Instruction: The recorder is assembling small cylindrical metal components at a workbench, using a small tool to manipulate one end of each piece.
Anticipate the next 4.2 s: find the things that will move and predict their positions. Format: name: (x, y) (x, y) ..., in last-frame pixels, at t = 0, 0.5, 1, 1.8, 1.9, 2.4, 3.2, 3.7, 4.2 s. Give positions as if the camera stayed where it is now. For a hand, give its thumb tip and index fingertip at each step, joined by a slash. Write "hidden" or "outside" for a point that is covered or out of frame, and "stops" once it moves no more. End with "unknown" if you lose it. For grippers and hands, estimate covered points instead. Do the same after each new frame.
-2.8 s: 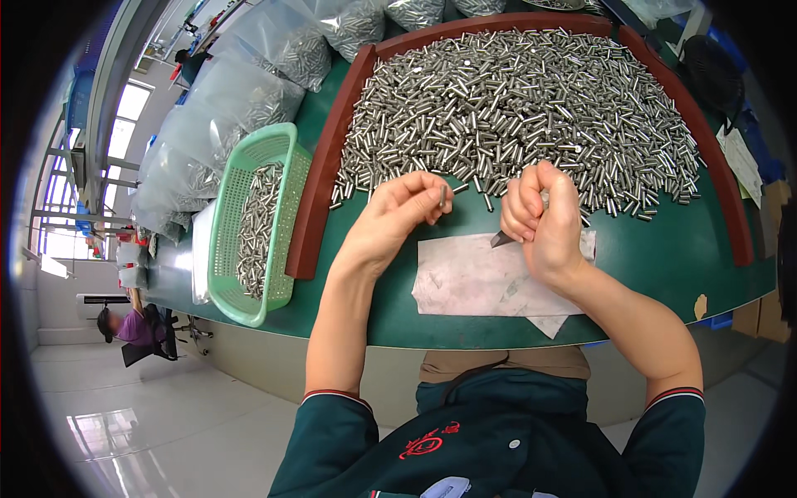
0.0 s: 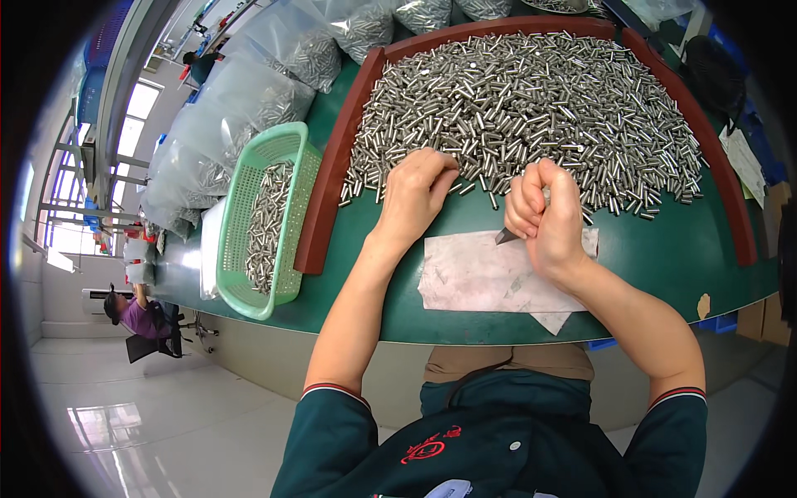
left hand: (448, 175)/(447, 168) (450, 175)/(449, 171) (479, 249)/(472, 243) unknown

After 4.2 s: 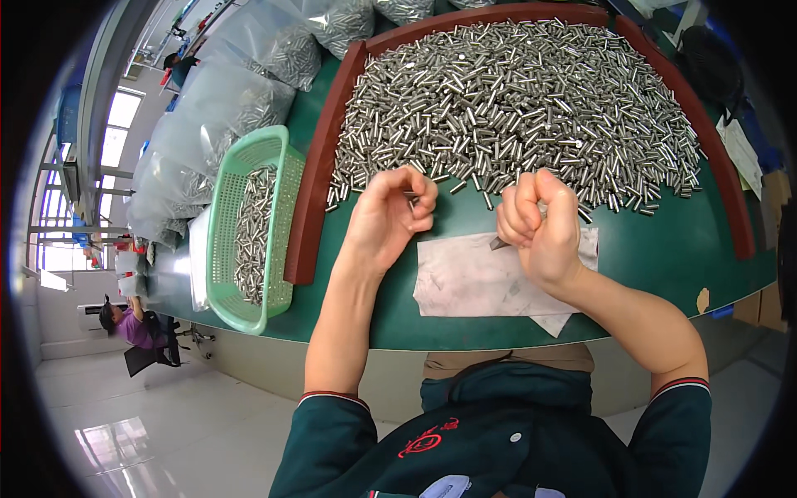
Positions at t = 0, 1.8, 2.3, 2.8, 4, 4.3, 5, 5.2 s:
small steel cylinder: hidden hidden (458, 184) (461, 184) (484, 244) (485, 245) (458, 201) (447, 198)
handful of small steel cylinders: (412, 199) hidden hidden hidden hidden hidden hidden (434, 213)
left hand: (410, 173)/(421, 190) (463, 183)/(453, 185) (457, 188)/(454, 179) (456, 188)/(460, 187) (475, 251)/(460, 249) (476, 250)/(464, 248) (452, 197)/(466, 198) (436, 183)/(452, 189)

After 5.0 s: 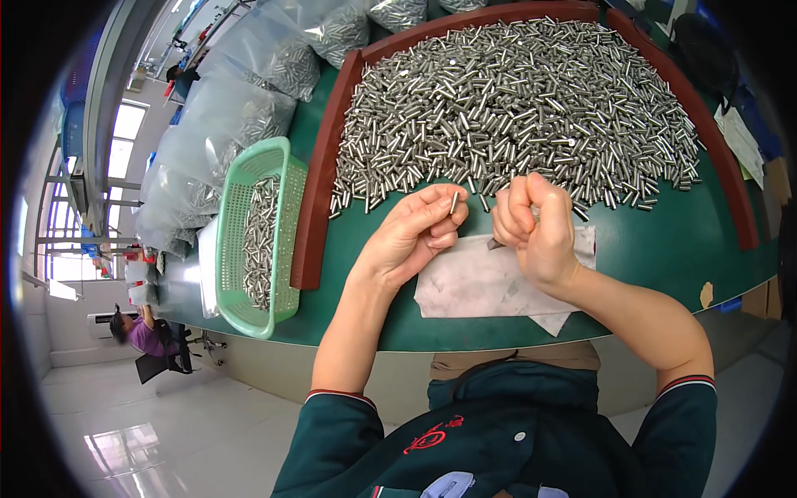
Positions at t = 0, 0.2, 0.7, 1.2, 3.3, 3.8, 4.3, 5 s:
small steel cylinder: hidden hidden hidden (451, 194) (482, 241) (482, 242) (483, 241) hidden
handful of small steel cylinders: hidden (431, 215) hidden hidden (451, 244) (451, 244) (456, 239) (411, 204)
left hand: (447, 199)/(461, 199) (431, 186)/(447, 191) (462, 183)/(457, 174) (441, 183)/(441, 186) (476, 248)/(463, 243) (476, 248)/(464, 246) (476, 247)/(461, 244) (411, 174)/(425, 193)
right hand: (522, 182)/(530, 226) (523, 177)/(532, 222) (522, 176)/(530, 222) (525, 171)/(531, 217) (538, 165)/(537, 214) (531, 173)/(533, 215) (520, 185)/(518, 235) (525, 176)/(531, 224)

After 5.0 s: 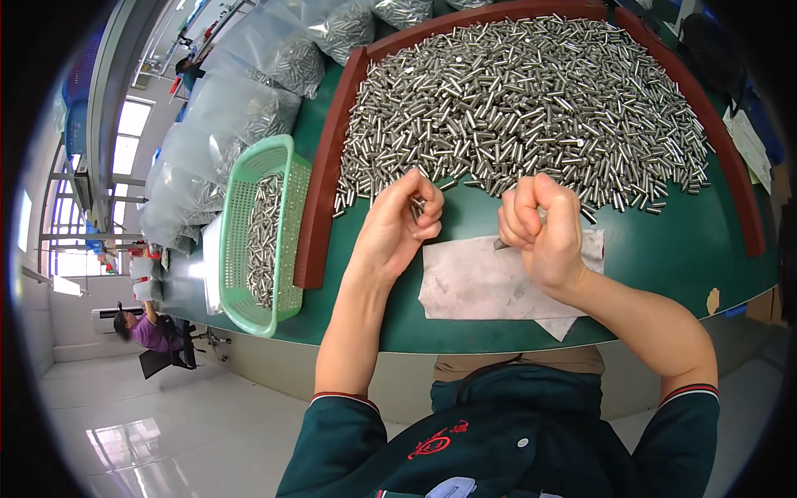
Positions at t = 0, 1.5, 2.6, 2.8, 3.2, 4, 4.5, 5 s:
handful of small steel cylinders: (416, 207) (435, 224) (459, 251) (458, 251) hidden hidden hidden hidden
left hand: (416, 176)/(430, 195) (465, 215)/(465, 216) (479, 253)/(463, 249) (478, 253)/(463, 251) (481, 249)/(468, 249) (472, 191)/(446, 194) (458, 199)/(451, 193) (459, 192)/(458, 192)

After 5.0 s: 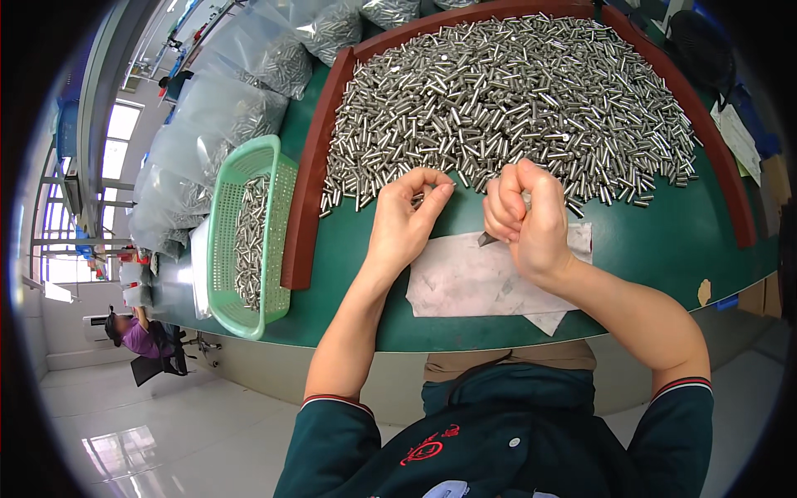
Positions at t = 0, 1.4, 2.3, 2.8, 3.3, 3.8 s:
small pointed metal blade tool: (487, 238) hidden (497, 240) (499, 238) (501, 236) (505, 232)
small steel cylinder: (452, 186) (478, 251) hidden hidden hidden hidden
left hand: (445, 189)/(444, 190) (471, 257)/(455, 254) (413, 175)/(424, 188) (453, 204)/(447, 196) (447, 198)/(444, 204) (443, 197)/(454, 198)

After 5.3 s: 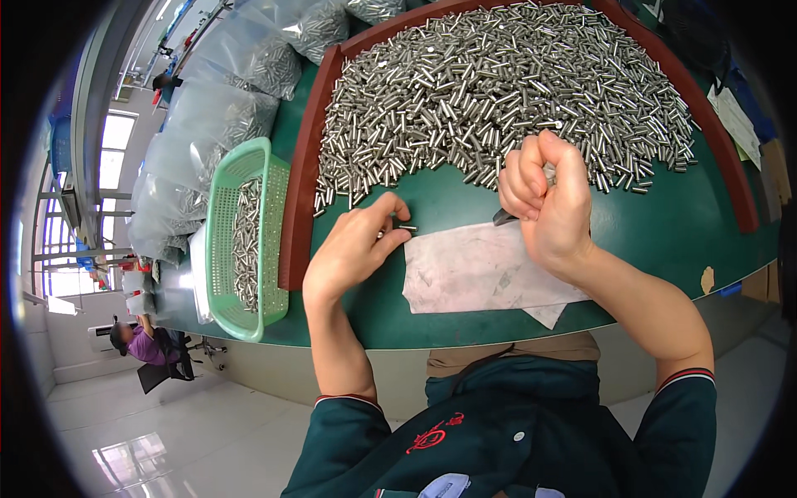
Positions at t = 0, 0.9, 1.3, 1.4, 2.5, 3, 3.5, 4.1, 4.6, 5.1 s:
small pointed metal blade tool: (504, 217) (507, 213) (503, 216) (505, 215) hidden (503, 220) hidden hidden (502, 225) (497, 236)
small steel cylinder: (407, 228) (427, 203) hidden hidden hidden hidden hidden hidden hidden hidden
handful of small steel cylinders: (381, 233) (416, 221) (374, 194) (366, 189) (396, 197) hidden hidden (396, 197) (453, 242) (452, 247)
left hand: (402, 232)/(397, 221) (418, 196)/(426, 208) (369, 165)/(376, 178) (383, 172)/(378, 170) (418, 185)/(418, 186) (401, 174)/(401, 166) (417, 189)/(416, 181) (422, 186)/(423, 187) (479, 244)/(467, 242) (478, 246)/(461, 245)

